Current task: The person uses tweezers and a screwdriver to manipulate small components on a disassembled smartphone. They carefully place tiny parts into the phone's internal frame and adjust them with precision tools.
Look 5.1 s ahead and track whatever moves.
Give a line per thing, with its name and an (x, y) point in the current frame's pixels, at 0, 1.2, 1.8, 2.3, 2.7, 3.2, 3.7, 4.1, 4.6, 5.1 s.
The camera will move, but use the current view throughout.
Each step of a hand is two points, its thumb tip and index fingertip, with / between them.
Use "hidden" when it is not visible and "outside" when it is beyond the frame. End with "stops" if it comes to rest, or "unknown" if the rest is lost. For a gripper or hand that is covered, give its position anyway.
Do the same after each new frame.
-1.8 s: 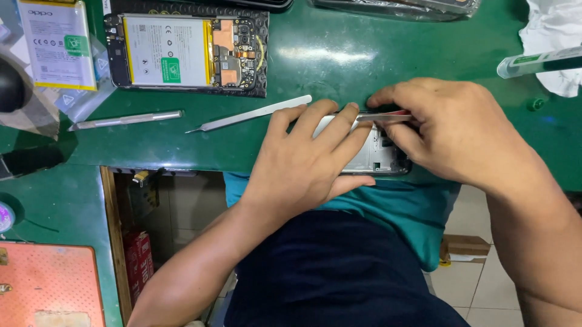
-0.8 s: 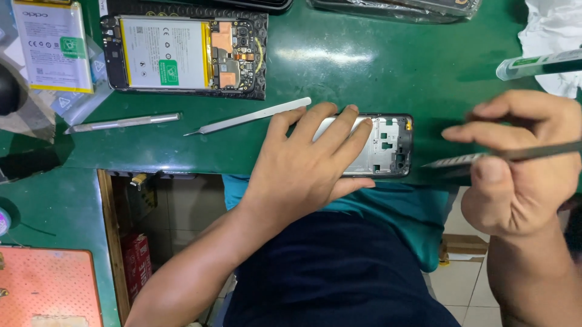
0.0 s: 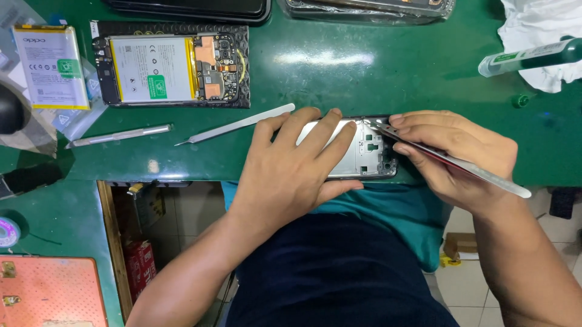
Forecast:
metal tweezers: (450, 161) (447, 152) (445, 158) (441, 161) (450, 132) (447, 130) (459, 121) (455, 123) (454, 111) (454, 114)
right hand: (394, 145)/(401, 138) (388, 139)/(397, 133) (388, 142)/(398, 135) (386, 140)/(394, 138) (394, 119)/(402, 114) (389, 125)/(397, 120) (400, 125)/(409, 109) (396, 126)/(402, 117) (397, 122)/(404, 109) (397, 123)/(404, 110)

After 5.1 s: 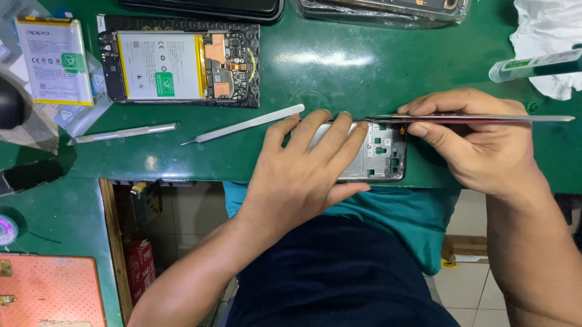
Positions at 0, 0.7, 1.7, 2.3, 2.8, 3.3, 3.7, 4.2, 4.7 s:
metal tweezers: (468, 119) (478, 135) (502, 145) (467, 168) (467, 168) (460, 179) (494, 172) (485, 152) (469, 126)
phone frame with silver plate: (337, 150) (342, 150) (351, 148) (355, 143) (354, 142) (349, 147) (354, 145) (346, 151) (350, 151)
left hand: (367, 190)/(359, 126) (374, 192)/(363, 124) (381, 187)/(361, 127) (389, 182)/(345, 123) (390, 179)/(346, 124) (390, 187)/(341, 140) (387, 187)/(337, 135) (378, 191)/(341, 146) (374, 186)/(338, 164)
right hand: (409, 127)/(417, 113) (412, 133)/(421, 127) (451, 137)/(457, 112) (429, 167)/(439, 143) (429, 164)/(436, 144) (419, 178)/(433, 157) (449, 195)/(481, 142) (473, 239)/(470, 149) (463, 133)/(444, 127)

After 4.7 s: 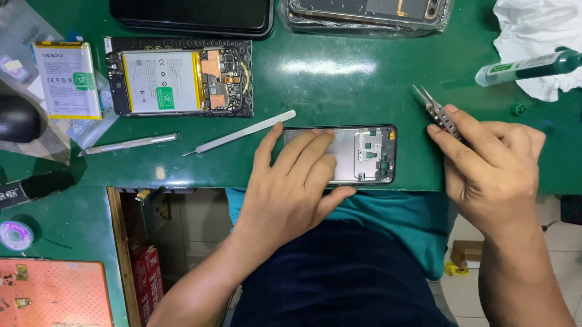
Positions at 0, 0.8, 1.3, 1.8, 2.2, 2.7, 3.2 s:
metal tweezers: (452, 129) (452, 116) (452, 111) (452, 125) (452, 127) (451, 121) (448, 124)
phone frame with silver plate: (338, 155) (337, 145) (337, 145) (333, 150) (334, 156) (314, 196) (295, 188)
left hand: (359, 189)/(326, 168) outside (334, 145)/(320, 115) (331, 190)/(315, 145) (334, 190)/(311, 159) (319, 229)/(284, 204) (300, 220)/(264, 197)
right hand: (450, 136)/(431, 131) (458, 131)/(451, 130) (447, 126)/(458, 118) (450, 125)/(453, 123) (449, 126)/(452, 124) (436, 128)/(445, 122) (352, 127)/(363, 136)

